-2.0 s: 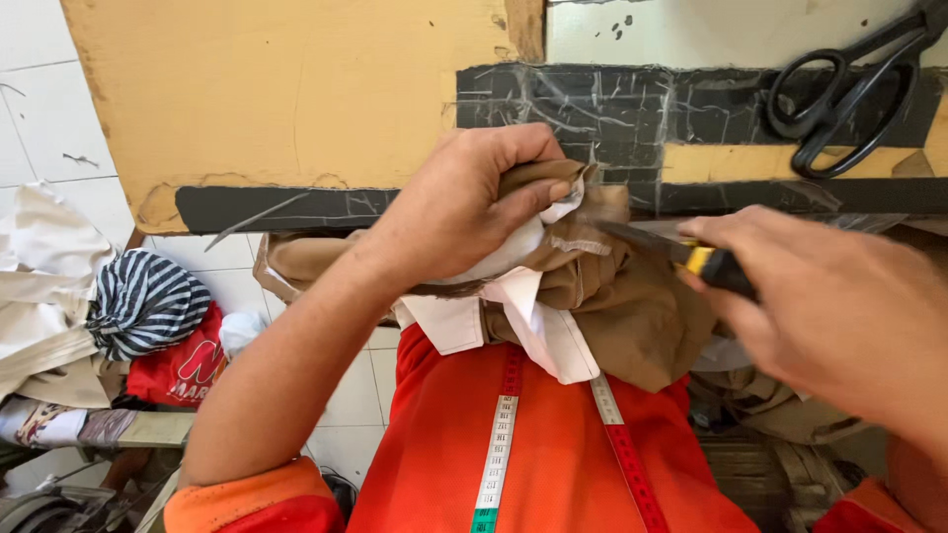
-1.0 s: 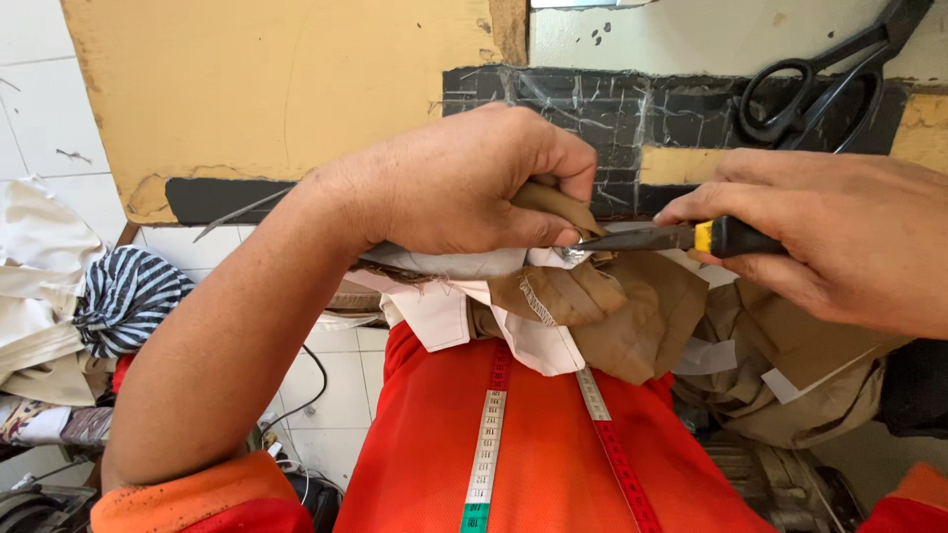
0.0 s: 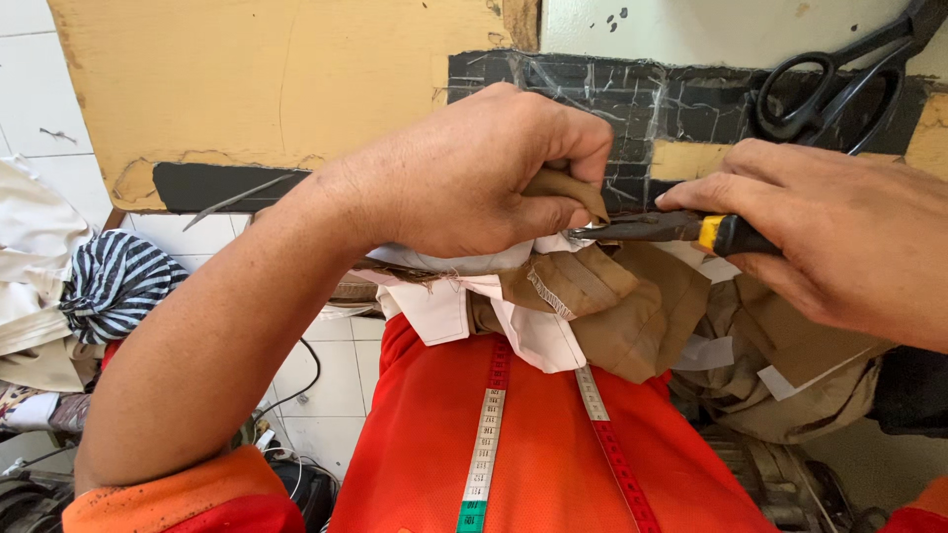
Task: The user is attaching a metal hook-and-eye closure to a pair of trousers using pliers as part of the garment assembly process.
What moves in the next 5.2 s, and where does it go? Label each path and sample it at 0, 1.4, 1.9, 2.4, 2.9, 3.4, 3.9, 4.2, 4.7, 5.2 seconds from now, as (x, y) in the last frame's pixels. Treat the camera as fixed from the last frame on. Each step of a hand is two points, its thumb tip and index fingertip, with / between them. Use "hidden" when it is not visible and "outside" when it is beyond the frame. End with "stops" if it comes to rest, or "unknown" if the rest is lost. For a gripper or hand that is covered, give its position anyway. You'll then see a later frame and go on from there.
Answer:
brown trousers: (560, 289) (573, 282) (576, 284) (574, 282) (573, 278) (558, 276) (546, 277) (549, 270) (552, 275) (562, 288)
yellow and black pliers: (711, 232) (707, 239) (714, 226) (692, 233) (702, 212) (685, 213) (678, 217) (684, 222) (687, 234) (695, 248)
left hand: (571, 213)/(559, 204) (573, 209)/(546, 208) (575, 202)/(544, 208) (569, 199)/(521, 223) (547, 191)/(505, 224) (545, 176)/(521, 219) (540, 177)/(516, 218) (544, 177)/(515, 221) (535, 192)/(499, 223) (546, 207)/(517, 234)
right hand: (740, 266)/(666, 195) (694, 266)/(676, 220) (732, 259)/(707, 185) (734, 250)/(695, 172) (724, 259)/(706, 151) (725, 246)/(692, 144) (714, 239)/(683, 161) (695, 267)/(685, 181) (709, 276)/(680, 192) (662, 272)/(681, 225)

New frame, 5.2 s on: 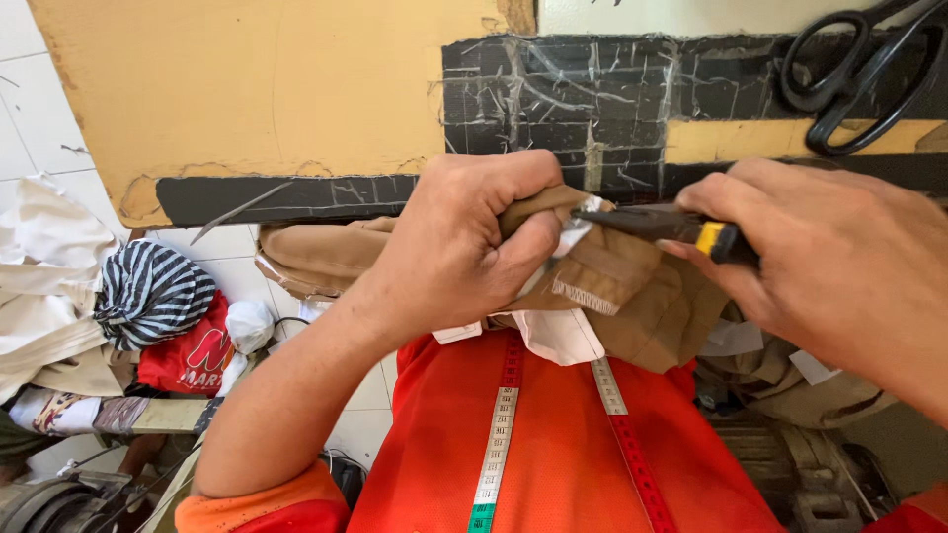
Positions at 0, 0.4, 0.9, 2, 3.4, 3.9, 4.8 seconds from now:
brown trousers: (563, 289) (574, 300) (567, 300) (566, 298) (604, 271) (591, 288) (543, 284)
yellow and black pliers: (709, 234) (749, 224) (740, 224) (728, 223) (798, 198) outside outside
left hand: (543, 204)/(512, 234) (560, 234)/(531, 239) (558, 228)/(523, 237) (551, 233)/(526, 237) (559, 162)/(528, 187) (580, 164)/(514, 184) (469, 188)/(491, 198)
right hand: (674, 261)/(694, 209) (782, 261)/(727, 166) (785, 262)/(728, 164) (766, 270)/(690, 158) (817, 239)/(772, 171) outside (604, 92)/(564, 69)

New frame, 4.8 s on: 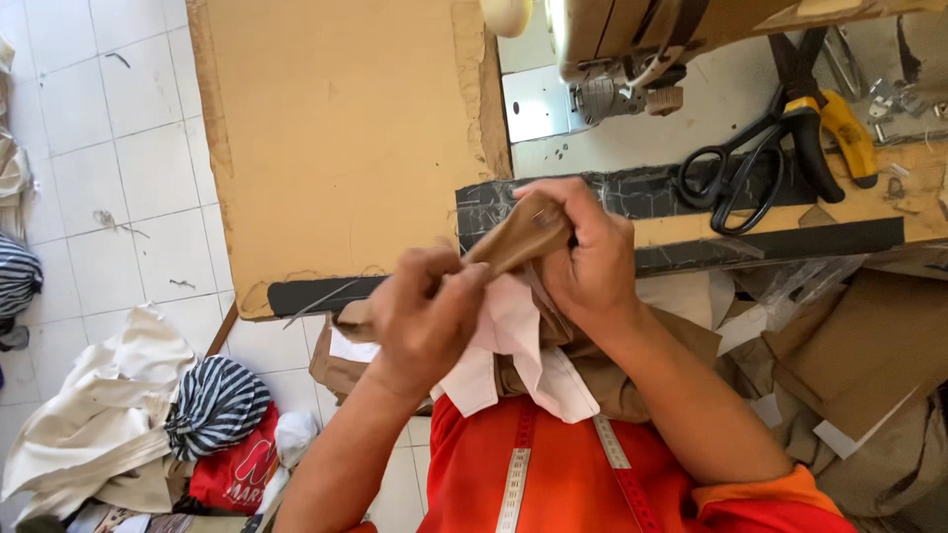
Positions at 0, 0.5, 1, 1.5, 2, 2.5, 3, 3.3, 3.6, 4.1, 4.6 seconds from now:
brown trousers: (518, 326) (509, 336) (511, 332) (513, 328) (531, 323) (462, 382) (419, 413) (453, 381) (463, 373) (455, 401) (498, 366)
left hand: (467, 267)/(481, 273) (522, 240)/(527, 243) (507, 221)/(510, 242) (506, 276)/(483, 293) (447, 291)/(431, 302) (308, 499)/(347, 506) outside/(359, 453) (451, 285)/(433, 249) (471, 269)/(461, 247) (342, 369)/(345, 357) (481, 239)/(485, 238)
right hand: (540, 210)/(516, 200) (526, 240)/(528, 217) (574, 259)/(560, 265) (567, 238)/(545, 249) (534, 248)/(523, 242) (545, 390)/(539, 368) (531, 320)/(542, 320) (541, 317)/(534, 312) (576, 314)/(553, 331) (505, 364)/(505, 350) (581, 362)/(597, 385)

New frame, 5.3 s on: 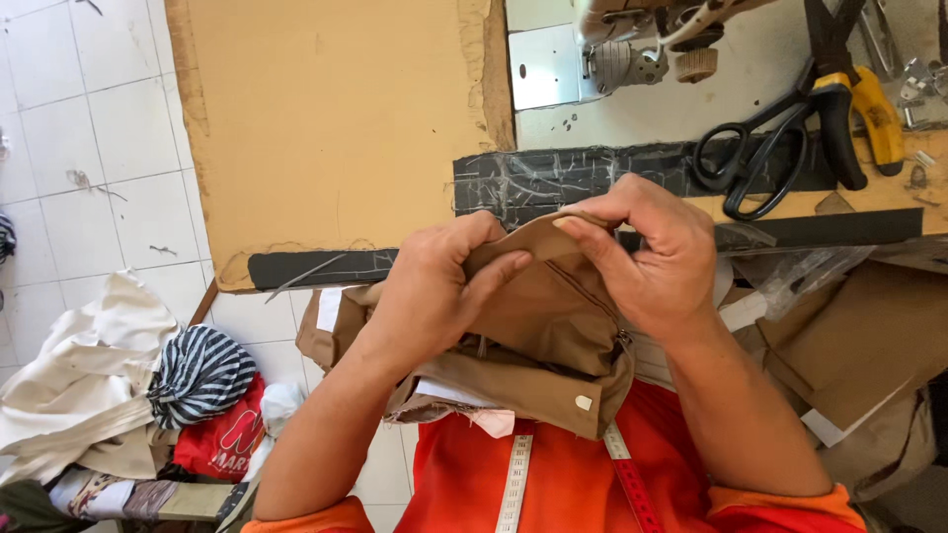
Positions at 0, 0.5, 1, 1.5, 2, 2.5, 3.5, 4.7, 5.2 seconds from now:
brown trousers: (511, 333) (517, 329) (530, 313) (551, 317) (552, 318) (551, 315) (548, 313) (537, 317) (537, 315)
left hand: (524, 257)/(487, 271) (540, 229)/(521, 251) (530, 223)/(485, 252) (522, 220)/(478, 250) (521, 221)/(480, 252) (520, 223)/(477, 252) (520, 227)/(475, 253) (520, 227)/(480, 256) (517, 230)/(471, 257)
right hand: (564, 222)/(571, 217) (556, 216)/(559, 228) (887, 173)/(895, 165) outside outside outside outside (692, 135)/(704, 128) (942, 129)/outside

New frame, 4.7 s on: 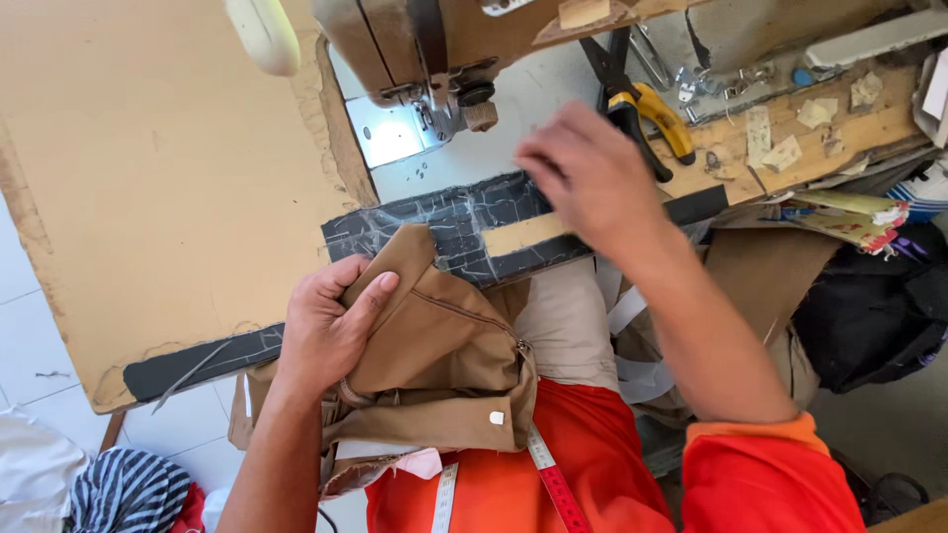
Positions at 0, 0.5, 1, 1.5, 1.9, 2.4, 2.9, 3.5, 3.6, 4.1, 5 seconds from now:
brown trousers: (427, 355) (426, 354) (434, 354) (434, 353) (431, 354) (430, 353) (406, 377) (387, 385) (387, 386) (390, 380) (392, 375)
small metal eye bar: hidden hidden hidden hidden hidden (579, 215) (413, 282) (373, 308) (373, 307) (387, 303) (392, 297)
left hand: (391, 274)/(358, 311) (390, 278)/(349, 314) (392, 276)/(351, 312) (390, 279)/(347, 313) (390, 279)/(352, 316) (384, 282)/(375, 307) (379, 290)/(390, 300) (363, 301)/(385, 327) (368, 296)/(393, 320) (374, 290)/(401, 315) (381, 286)/(392, 308)
right hand: (523, 162)/(529, 155) (709, 123)/(714, 120) (710, 115)/(716, 110) (779, 76)/(791, 76) (782, 77)/(808, 93) (593, 210)/(615, 202) (421, 292)/(425, 280) (381, 306)/(373, 302) (381, 304)/(377, 302) (393, 299)/(394, 301) (419, 286)/(422, 279)

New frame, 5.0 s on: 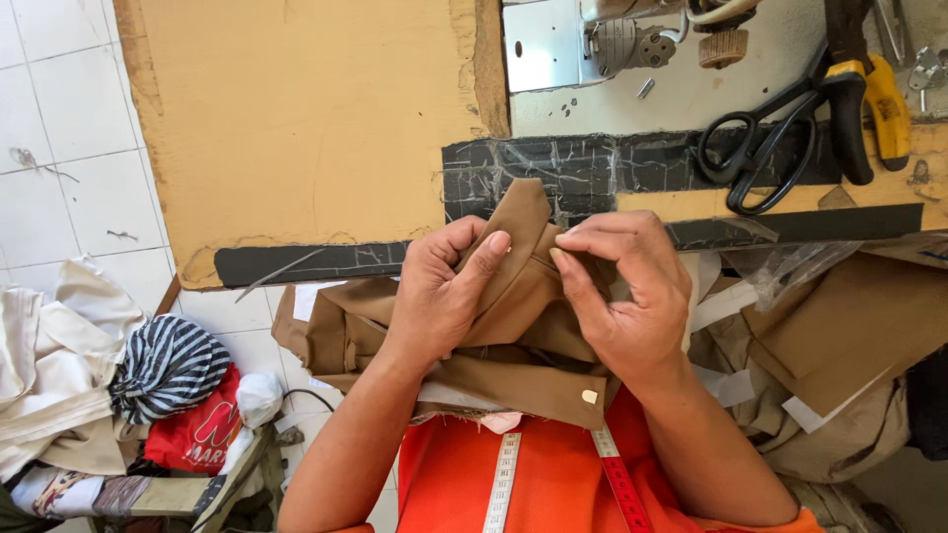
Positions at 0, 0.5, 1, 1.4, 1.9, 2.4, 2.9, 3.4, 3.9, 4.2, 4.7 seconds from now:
right hand: (560, 246)/(565, 238) (517, 245)/(518, 241) (526, 243)/(525, 244) (525, 242)/(525, 243) (525, 249)/(524, 245) (586, 234)/(570, 206) (531, 258)/(534, 257) (527, 255)/(538, 256) (505, 270)/(525, 247) (499, 262)/(504, 250) (500, 252)/(502, 248)

